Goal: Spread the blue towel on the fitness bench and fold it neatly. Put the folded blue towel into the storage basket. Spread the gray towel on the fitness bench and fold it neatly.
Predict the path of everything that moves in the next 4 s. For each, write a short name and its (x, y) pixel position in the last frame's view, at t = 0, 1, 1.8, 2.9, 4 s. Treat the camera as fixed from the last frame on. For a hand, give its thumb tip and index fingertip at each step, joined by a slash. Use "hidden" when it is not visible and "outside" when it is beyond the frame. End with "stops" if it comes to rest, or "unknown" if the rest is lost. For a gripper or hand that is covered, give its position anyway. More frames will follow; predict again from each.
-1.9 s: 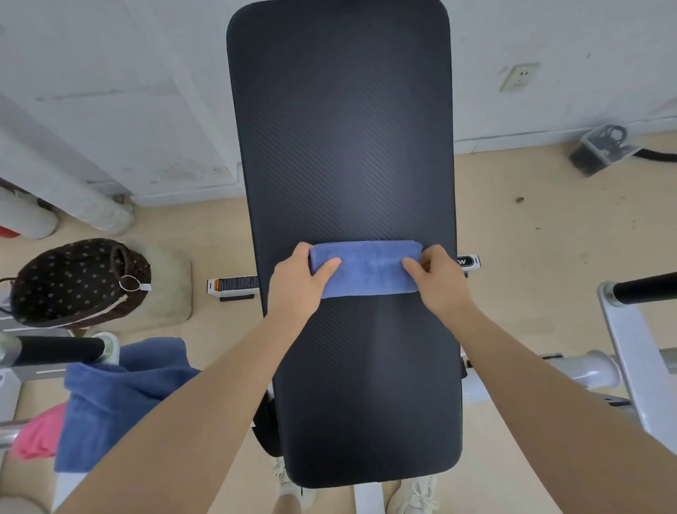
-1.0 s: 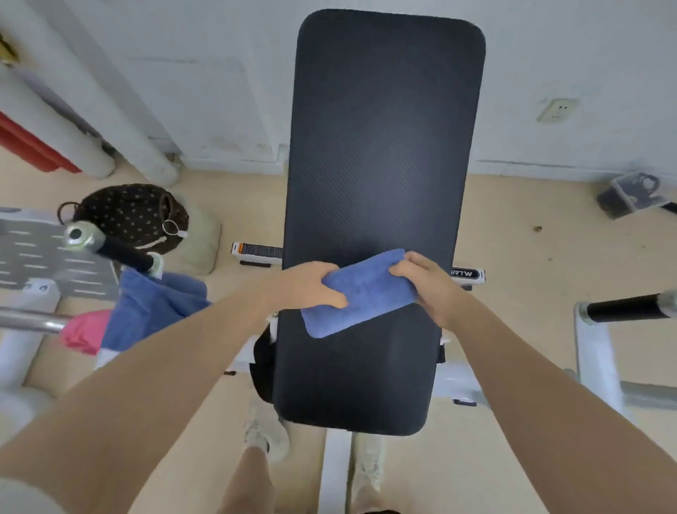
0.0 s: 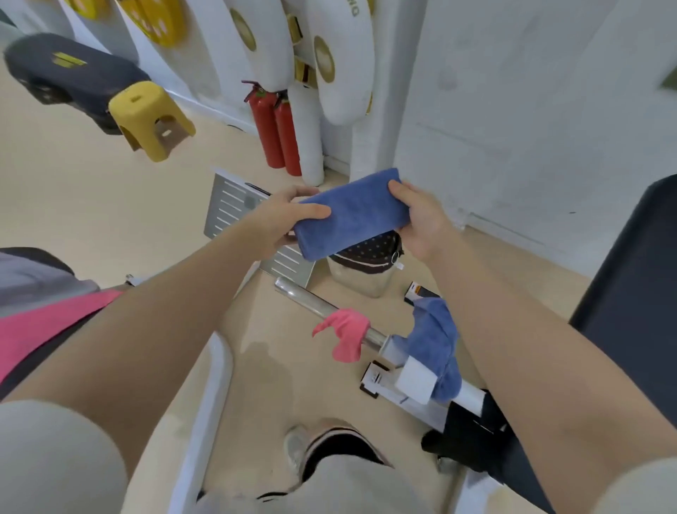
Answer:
folded blue towel: (352, 213) (356, 181) (344, 236) (349, 226) (349, 226)
left hand: (335, 213)/(323, 195) (356, 182)/(353, 186) (328, 221)/(330, 215) (46, 241)/(54, 236) outside
right hand: (386, 185)/(374, 185) (357, 177)/(358, 184) (341, 238)/(353, 243) (104, 231)/(104, 236) outside

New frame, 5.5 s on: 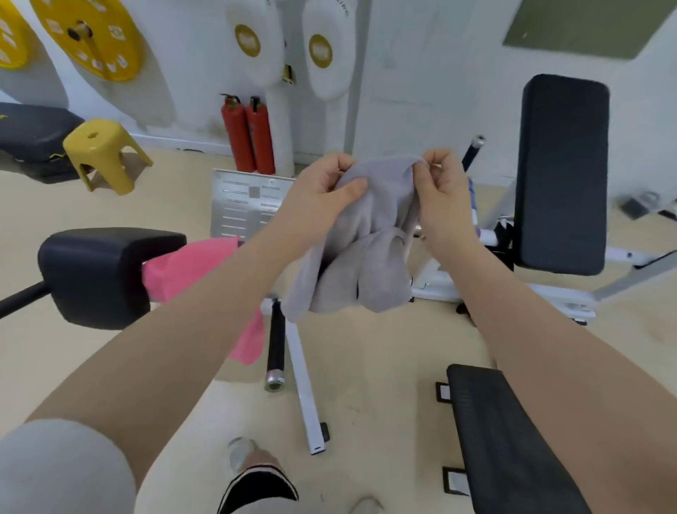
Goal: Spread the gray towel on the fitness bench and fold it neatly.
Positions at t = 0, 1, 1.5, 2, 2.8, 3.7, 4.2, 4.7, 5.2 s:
gray yoga towel: (360, 235) (537, 175) (559, 174) (597, 151) (624, 150) (575, 161) (560, 160) (557, 161) (558, 168)
left hand: (365, 186)/(365, 184) (578, 122)/(588, 117) (609, 104)/(604, 119) (653, 107)/(645, 104) (650, 107)/(645, 106) (565, 106)/(576, 97) (551, 112)/(552, 99) (560, 127)/(538, 107) (550, 98)/(543, 90)
right hand: (416, 166)/(419, 166) (591, 148)/(589, 145) (624, 138)/(618, 142) (639, 101)/(644, 107) (659, 117)/(650, 112) (620, 119)/(616, 120) (590, 118)/(588, 103) (579, 124)/(583, 106) (608, 105)/(609, 105)

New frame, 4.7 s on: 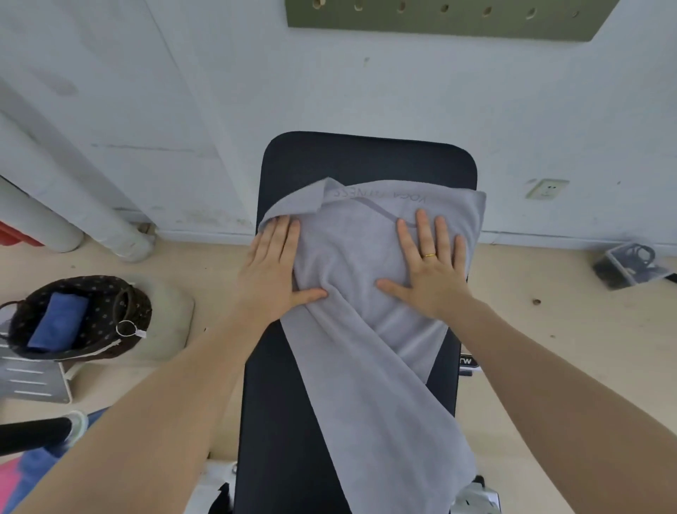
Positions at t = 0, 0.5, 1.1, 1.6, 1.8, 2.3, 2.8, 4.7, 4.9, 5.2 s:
gray yoga towel: (367, 329) (370, 346) (372, 322) (369, 319) (366, 331) (365, 308) (367, 334) (340, 442) (343, 425) (349, 395)
left hand: (328, 288)/(291, 220) (296, 210)/(287, 181) (280, 181)/(281, 180) (301, 218)/(281, 163) (277, 248)/(272, 219) (327, 426)/(330, 428) (322, 461)/(326, 468) (276, 296)/(264, 255) (269, 264)/(266, 256) (269, 240)/(272, 241)
right hand: (377, 280)/(401, 220) (465, 216)/(479, 204) (473, 197)/(476, 196) (448, 219)/(466, 171) (454, 279)/(444, 252) (410, 441)/(427, 386) (410, 408)/(423, 366) (440, 314)/(449, 280) (445, 292)/(453, 276) (461, 252)/(461, 255)

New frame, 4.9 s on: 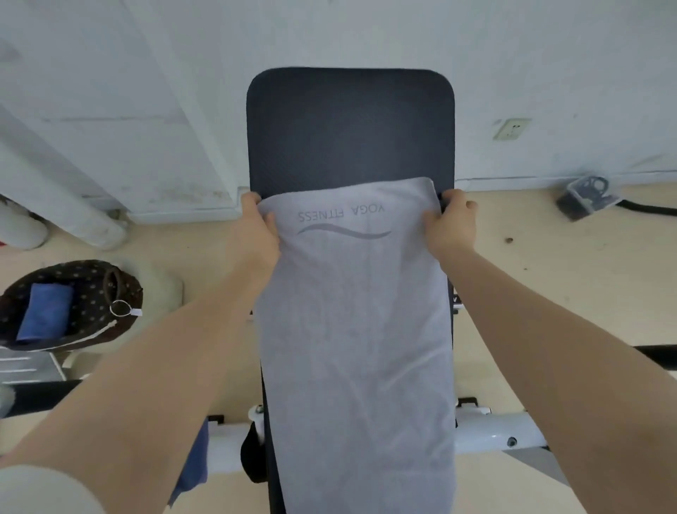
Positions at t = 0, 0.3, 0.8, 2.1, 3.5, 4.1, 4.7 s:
gray yoga towel: (357, 344) (360, 315) (359, 287) (359, 404) (356, 303) (356, 302) (360, 336)
left hand: (269, 204)/(263, 199) (265, 181)/(268, 182) (266, 146)/(253, 123) (261, 383)/(258, 376) (260, 262)/(214, 253) (264, 319)/(253, 330) (244, 346)/(247, 343)
right hand: (436, 213)/(440, 200) (447, 173)/(447, 174) (443, 148)/(458, 122) (467, 402)/(469, 401) (451, 256)/(451, 242) (441, 312)/(442, 320) (460, 365)/(461, 349)

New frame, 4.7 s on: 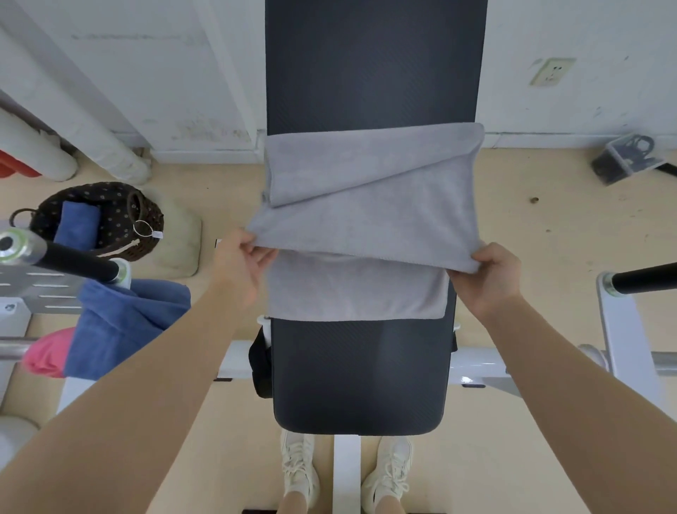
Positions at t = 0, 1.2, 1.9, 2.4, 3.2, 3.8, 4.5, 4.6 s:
gray yoga towel: (365, 223) (361, 289) (345, 305) (336, 319) (240, 352) (209, 341) (334, 280) (351, 301)
left hand: (253, 236)/(257, 229) (269, 353)/(269, 352) (265, 343)/(261, 340) (254, 326)/(263, 323) (198, 204)/(172, 192) (69, 34)/(132, 65) (86, 109)/(123, 111) (118, 126)/(143, 123)
right hand: (463, 255)/(466, 246) (312, 347)/(309, 334) (279, 343)/(281, 338) (270, 341)/(259, 339) (293, 245)/(314, 232) (400, 335)/(443, 350) (641, 249)/(632, 268) (647, 259)/(676, 286)

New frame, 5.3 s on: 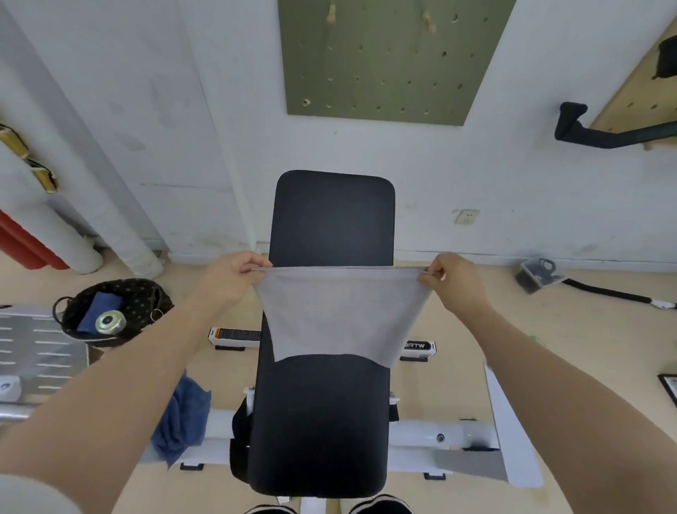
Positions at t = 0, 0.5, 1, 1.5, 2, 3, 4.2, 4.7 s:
gray yoga towel: (341, 311) (339, 294) (348, 213) (338, 352) (342, 358) (342, 318) (334, 310) (334, 346)
left hand: (258, 273)/(270, 267) (255, 259)/(270, 253) (257, 187)/(266, 177) (264, 332)/(275, 329) (272, 321)/(283, 318) (285, 319)/(287, 315) (267, 298)/(269, 295) (268, 318)/(273, 318)
right hand: (424, 278)/(430, 279) (422, 265)/(436, 260) (444, 202)/(452, 200) (406, 341)/(408, 338) (404, 327)/(407, 325) (400, 332)/(402, 322) (410, 316)/(409, 309) (402, 329)/(402, 327)

